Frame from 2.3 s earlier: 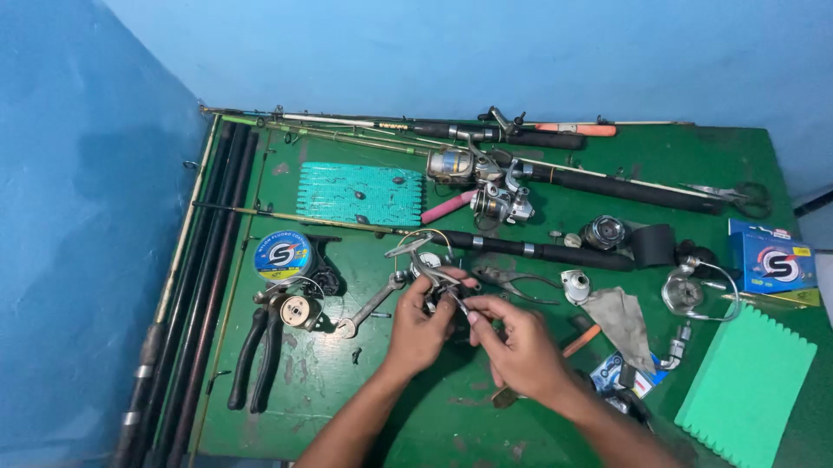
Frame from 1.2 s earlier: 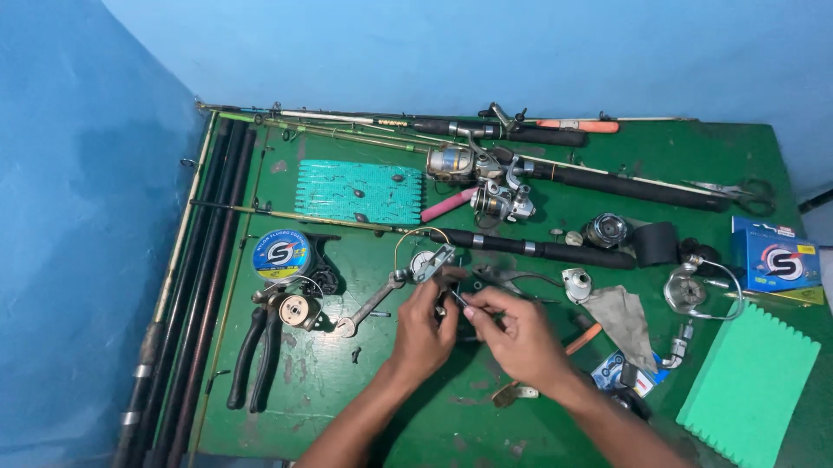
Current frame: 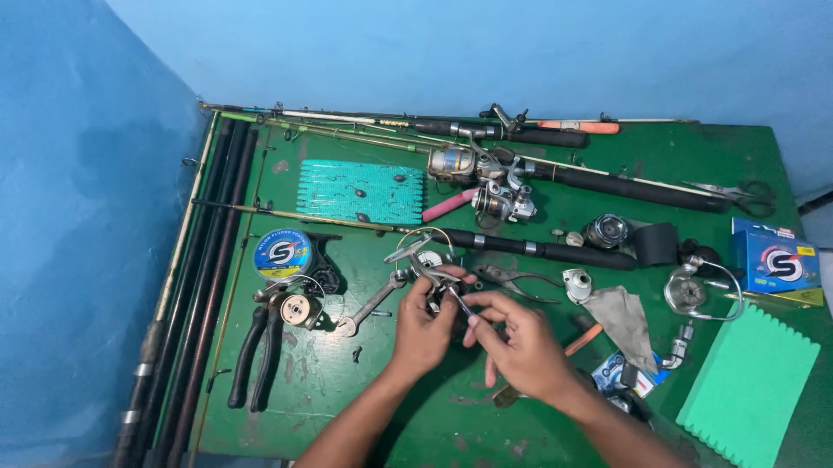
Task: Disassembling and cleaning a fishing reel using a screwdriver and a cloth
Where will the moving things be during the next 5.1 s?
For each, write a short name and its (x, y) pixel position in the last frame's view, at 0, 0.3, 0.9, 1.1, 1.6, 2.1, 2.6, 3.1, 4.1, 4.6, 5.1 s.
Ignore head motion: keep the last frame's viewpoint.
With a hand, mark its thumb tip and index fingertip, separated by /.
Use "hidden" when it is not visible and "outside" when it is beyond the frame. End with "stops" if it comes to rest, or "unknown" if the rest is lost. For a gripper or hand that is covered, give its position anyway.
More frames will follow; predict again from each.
silver fishing reel body: (437, 285) (437, 287) (442, 286) (446, 287) (446, 286) (437, 288) (440, 288) (446, 289) (454, 289) (460, 294) (472, 303)
small screwdriver: (469, 313) (466, 311) (458, 300) (460, 296) (487, 294) (465, 307) (463, 306) (459, 297) (505, 289) (509, 292) (518, 294)
left hand: (452, 302)/(461, 273) (450, 301)/(459, 274) (449, 303)/(465, 277) (452, 306)/(463, 279) (461, 301)/(469, 278) (452, 300)/(459, 273) (452, 303)/(460, 276) (451, 309)/(462, 284) (468, 304)/(468, 287) (481, 327)/(466, 272) (479, 340)/(478, 290)
right hand: (475, 328)/(464, 303) (474, 324)/(462, 304) (476, 319)/(465, 297) (493, 318)/(471, 290) (496, 310)/(485, 283) (475, 323)/(464, 305) (474, 324)/(463, 310) (481, 317)/(468, 298) (471, 306)/(473, 302) (476, 312)/(479, 300) (491, 310)/(491, 304)

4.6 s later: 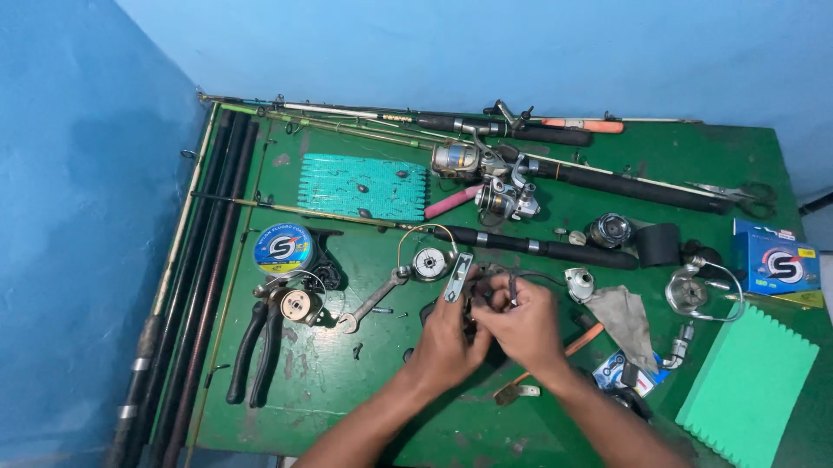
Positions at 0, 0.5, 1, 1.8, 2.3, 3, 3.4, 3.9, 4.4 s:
silver fishing reel body: (465, 291) (476, 300) (479, 301) (476, 297) (475, 296) (478, 298) (474, 292) (426, 264) (433, 274)
small screwdriver: (513, 290) (523, 291) hidden hidden hidden (525, 308) (532, 301) (507, 310) (495, 314)
left hand: (485, 325)/(472, 269) (484, 337)/(483, 287) (473, 318)/(489, 294) (472, 309)/(486, 293) (471, 303)/(486, 290) (477, 311)/(485, 295) (465, 298)/(482, 289) (388, 257)/(444, 246) (393, 265)/(454, 250)
right hand: (479, 309)/(483, 297) (496, 307)/(496, 302) (496, 310)/(492, 304) (498, 308)/(494, 303) (497, 314)/(495, 303) (496, 323)/(492, 307) (491, 312)/(494, 304) (497, 315)/(507, 310) (495, 321)/(493, 310)

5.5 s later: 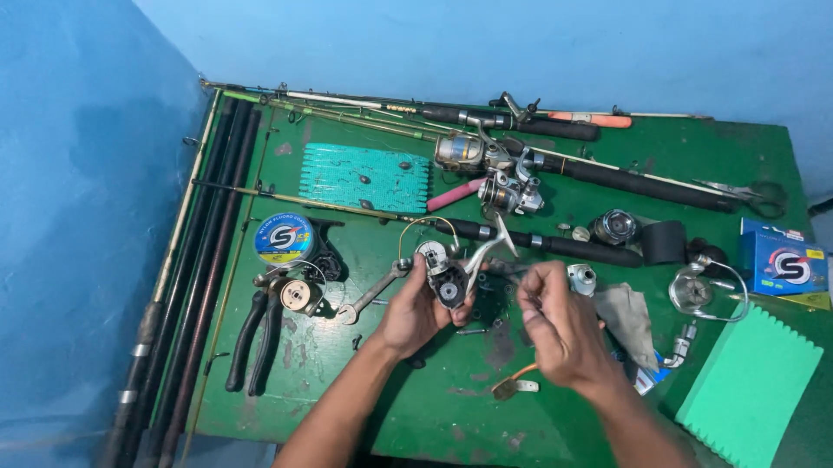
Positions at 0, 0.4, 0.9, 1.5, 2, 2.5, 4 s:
silver fishing reel body: (453, 279) (461, 291) (469, 302) (473, 303) (477, 298) (450, 279) (443, 276)
small screwdriver: (518, 282) (501, 288) (487, 294) (493, 299) (493, 302) (510, 293) (480, 298)
small grey gear: (449, 291) (452, 299) (462, 309) hidden hidden hidden (451, 348)
left hand: (417, 252)/(481, 265) (429, 258)/(485, 275) (445, 267)/(490, 296) (457, 272)/(486, 318) (458, 280)/(492, 288) (411, 258)/(466, 262) (406, 263)/(446, 262)
right hand: (531, 316)/(531, 290) (526, 298)/(511, 275) (489, 293)/(492, 290) (472, 309)/(494, 294) (474, 305)/(502, 299) (493, 299)/(521, 294) (481, 304)/(474, 291)

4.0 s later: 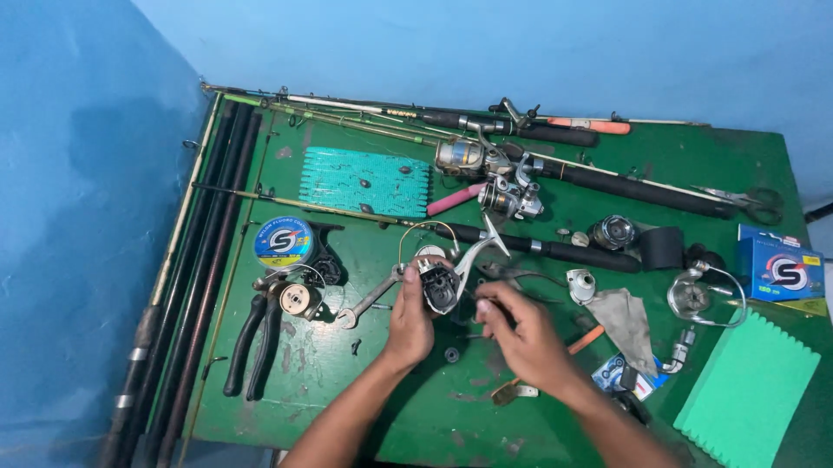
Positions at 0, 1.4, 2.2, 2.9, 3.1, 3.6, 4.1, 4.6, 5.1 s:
silver fishing reel body: (444, 282) (457, 295) (446, 279) (470, 290) (467, 290) (453, 276) (418, 266) (424, 268) (436, 273)
small screwdriver: (482, 304) hidden (509, 298) (490, 302) (493, 304) (505, 307) (530, 305) (514, 301) (529, 292)
left hand: (408, 269)/(447, 268) (423, 279)/(461, 279) (418, 275)/(442, 266) (453, 289)/(465, 269) (447, 286)/(463, 268) (423, 274)/(447, 261) (374, 255)/(416, 243) (383, 254)/(428, 245) (394, 262)/(439, 250)
right hand: (483, 310)/(475, 297) (470, 311)/(464, 293) (506, 304)/(511, 286) (498, 310)/(497, 293) (495, 311)/(492, 297) (498, 312)/(494, 297) (520, 314)/(517, 305) (523, 306)/(524, 300) (528, 296)/(530, 286)

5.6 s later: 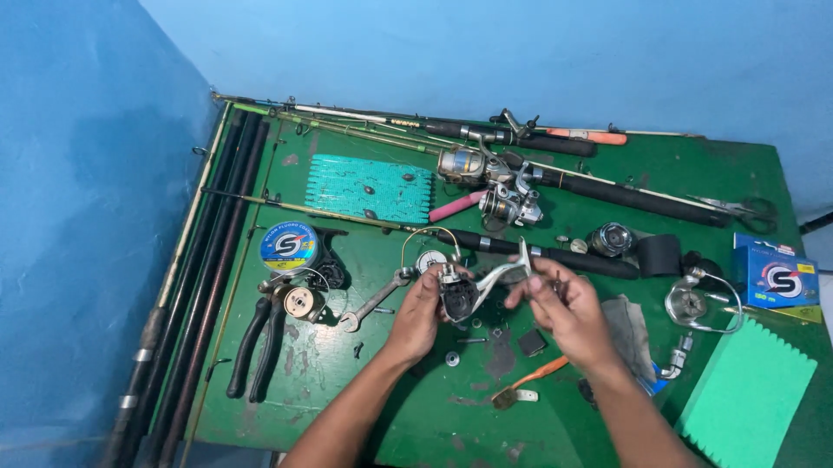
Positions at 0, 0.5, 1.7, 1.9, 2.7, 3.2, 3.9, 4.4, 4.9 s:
silver fishing reel body: (462, 294) (467, 273) (402, 252) (403, 256) (443, 281) stops
small screwdriver: (552, 286) (559, 295) (543, 286) (546, 282) (584, 294) stops
orange toothbrush: (549, 368) (549, 368) (549, 368) (549, 368) (548, 374) (552, 351) (625, 256) (618, 245) (608, 274)
black and silver reel spool: (610, 241) (610, 241) (610, 241) (610, 241) (610, 241) (610, 241) (624, 237) (617, 229) (591, 221)
left hand: (424, 270)/(466, 269) (453, 292)/(459, 260) (374, 262)/(395, 211) (376, 265)/(400, 214) (413, 286)/(453, 243) stops
right hand: (535, 278)/(519, 260) (530, 294)/(524, 270) (543, 301)/(537, 287) (547, 302)/(548, 283) (563, 372)/(559, 372) (552, 365)/(550, 353) (628, 249)/(641, 235) (614, 251)/(636, 222) (587, 264)/(594, 250)

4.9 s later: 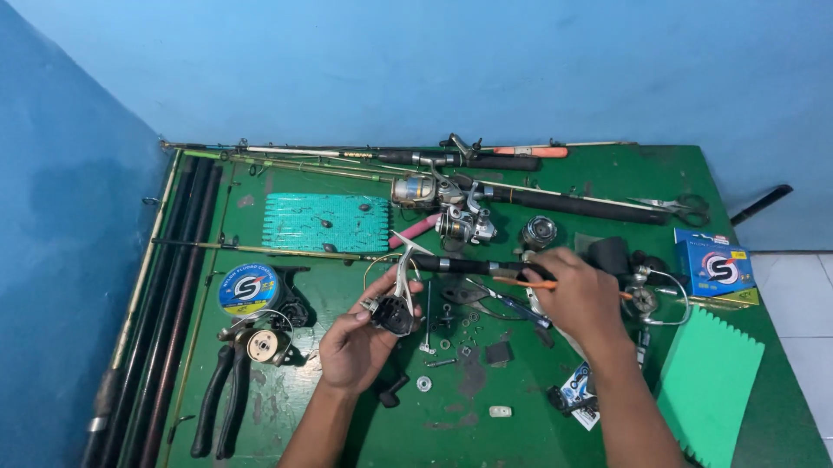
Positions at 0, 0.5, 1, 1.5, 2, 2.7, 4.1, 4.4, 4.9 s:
silver fishing reel body: (394, 309) (392, 309) (397, 308) (406, 315) (420, 310) (422, 312) (423, 312) (428, 309) (425, 305)
orange toothbrush: (547, 283) (549, 286) (501, 281) (481, 295) (472, 290) (460, 312) (466, 309) (489, 292) (487, 295)
left hand: (365, 315)/(400, 269) (363, 314)/(399, 270) (371, 319)/(400, 266) (373, 308)/(411, 272) (399, 309)/(410, 267) (431, 342)/(414, 295) (427, 335)/(416, 282) (426, 337)/(417, 287) (428, 333)/(418, 278)
right hand: (531, 274)/(536, 260) (539, 286)/(538, 271) (512, 292)/(511, 276) (499, 290)/(490, 297) (479, 304)/(476, 283) (479, 323)/(468, 314) (475, 310)/(467, 312) (496, 295)/(487, 295) (495, 296)/(487, 294)

